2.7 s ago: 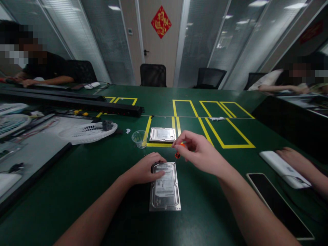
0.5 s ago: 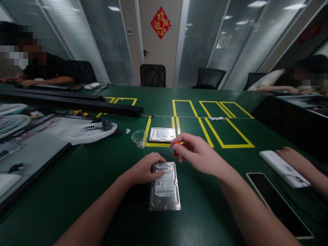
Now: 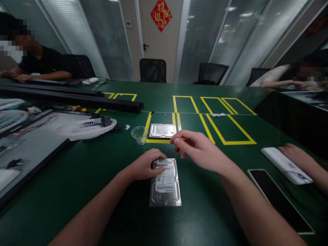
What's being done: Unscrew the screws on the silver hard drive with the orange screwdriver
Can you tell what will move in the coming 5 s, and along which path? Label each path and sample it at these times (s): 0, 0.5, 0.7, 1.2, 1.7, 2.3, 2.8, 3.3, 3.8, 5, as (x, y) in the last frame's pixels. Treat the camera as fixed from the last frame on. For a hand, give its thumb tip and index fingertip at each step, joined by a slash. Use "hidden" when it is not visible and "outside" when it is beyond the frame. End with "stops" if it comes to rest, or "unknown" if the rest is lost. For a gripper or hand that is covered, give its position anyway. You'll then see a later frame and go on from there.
right hand: (175, 140)/(172, 145) (175, 141)/(175, 143) (175, 139)/(174, 144) (176, 139)/(176, 141) (176, 139)/(179, 141) (178, 135)/(176, 139) (178, 136)/(174, 139) (176, 138)/(177, 139) (177, 138)/(175, 140) (179, 134)/(173, 138)

